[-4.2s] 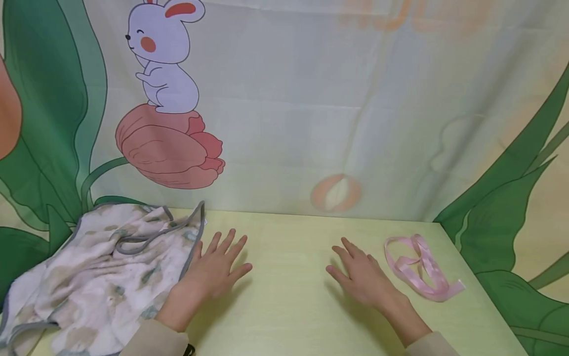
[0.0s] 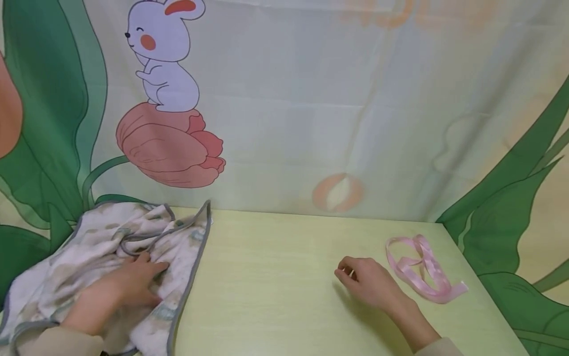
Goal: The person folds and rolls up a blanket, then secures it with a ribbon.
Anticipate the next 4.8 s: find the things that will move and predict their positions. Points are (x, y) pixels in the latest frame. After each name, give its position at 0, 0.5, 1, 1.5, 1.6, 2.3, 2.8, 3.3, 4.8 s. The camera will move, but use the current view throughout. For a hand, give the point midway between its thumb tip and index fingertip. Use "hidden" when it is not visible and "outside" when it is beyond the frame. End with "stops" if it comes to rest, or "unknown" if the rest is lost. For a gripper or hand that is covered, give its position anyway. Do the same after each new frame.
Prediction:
white teddy bear print blanket: (108, 275) (114, 275) (123, 276) (137, 278) (141, 278) (166, 278) (180, 278) (191, 279) (198, 279)
left hand: (173, 270) (187, 269) (205, 269) (223, 270) (226, 271) (253, 275) (269, 277) (279, 280) (262, 256)
right hand: (324, 262) (323, 264) (319, 267) (316, 267) (315, 267) (307, 271) (305, 272) (296, 268) (306, 275)

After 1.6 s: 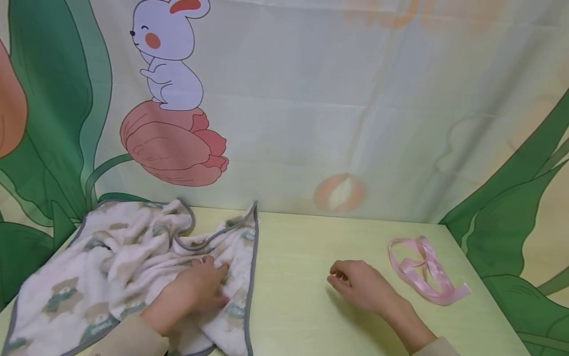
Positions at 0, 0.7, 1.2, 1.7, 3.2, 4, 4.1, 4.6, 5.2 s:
white teddy bear print blanket: (144, 276) (169, 277) (183, 277) (194, 278) (200, 278) (216, 276) (218, 276) (231, 276) (243, 277)
left hand: (229, 270) (255, 274) (271, 277) (281, 279) (265, 256) (214, 245) (212, 244) (197, 239) (203, 251)
right hand: (317, 267) (309, 271) (307, 272) (298, 267) (308, 275) (331, 277) (333, 278) (349, 280) (361, 282)

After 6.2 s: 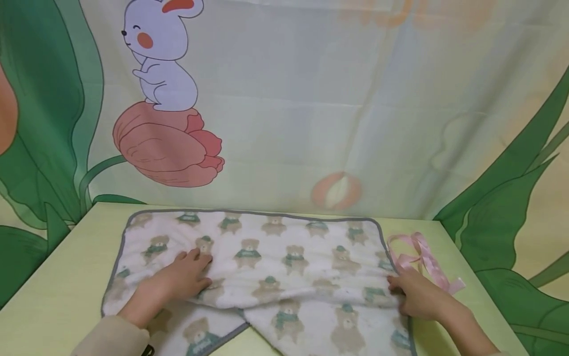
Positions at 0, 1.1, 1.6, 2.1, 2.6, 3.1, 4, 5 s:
white teddy bear print blanket: (258, 281) (261, 280) (268, 280) (271, 279) (271, 279) (272, 279) (271, 279) (268, 280)
right hand: (376, 286) (339, 249) (348, 247) (353, 245) (354, 250) (355, 284) (367, 318) (364, 311)

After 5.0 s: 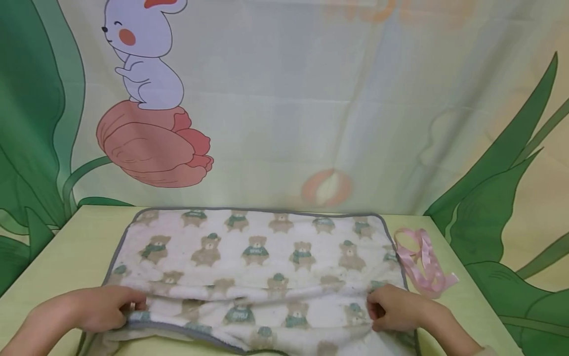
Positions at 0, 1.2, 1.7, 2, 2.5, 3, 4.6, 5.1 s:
white teddy bear print blanket: (260, 280) (258, 281) (256, 281) (255, 270) (252, 261) (253, 273) (250, 293) (249, 294)
right hand: (357, 308) (430, 343) (369, 301) (383, 277) (391, 237) (394, 253) (389, 277) (396, 275)

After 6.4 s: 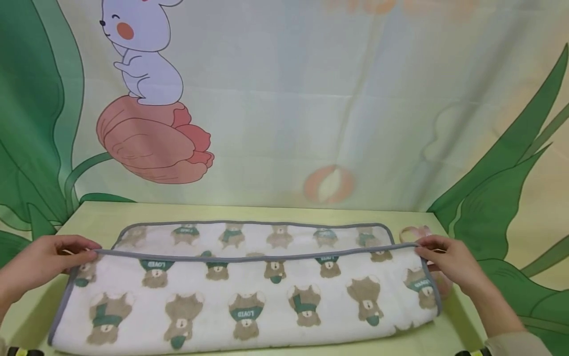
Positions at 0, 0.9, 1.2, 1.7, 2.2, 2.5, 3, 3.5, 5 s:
white teddy bear print blanket: (252, 287) (251, 287) (251, 286) (252, 281) (252, 273) (253, 265) stops
left hand: (115, 243) (117, 249) (117, 243) (118, 229) (121, 218) (122, 206) (132, 213) (135, 221) (222, 262)
right hand: (394, 239) (381, 244) (384, 241) (385, 231) (382, 217) (382, 208) (375, 212) (366, 223) unknown

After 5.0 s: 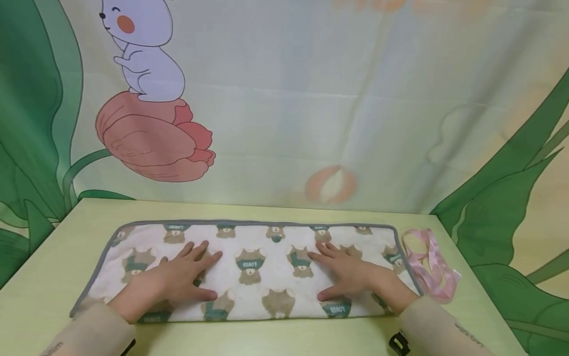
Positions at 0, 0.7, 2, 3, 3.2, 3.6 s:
white teddy bear print blanket: (255, 270) (260, 269) (274, 271) (256, 273) stops

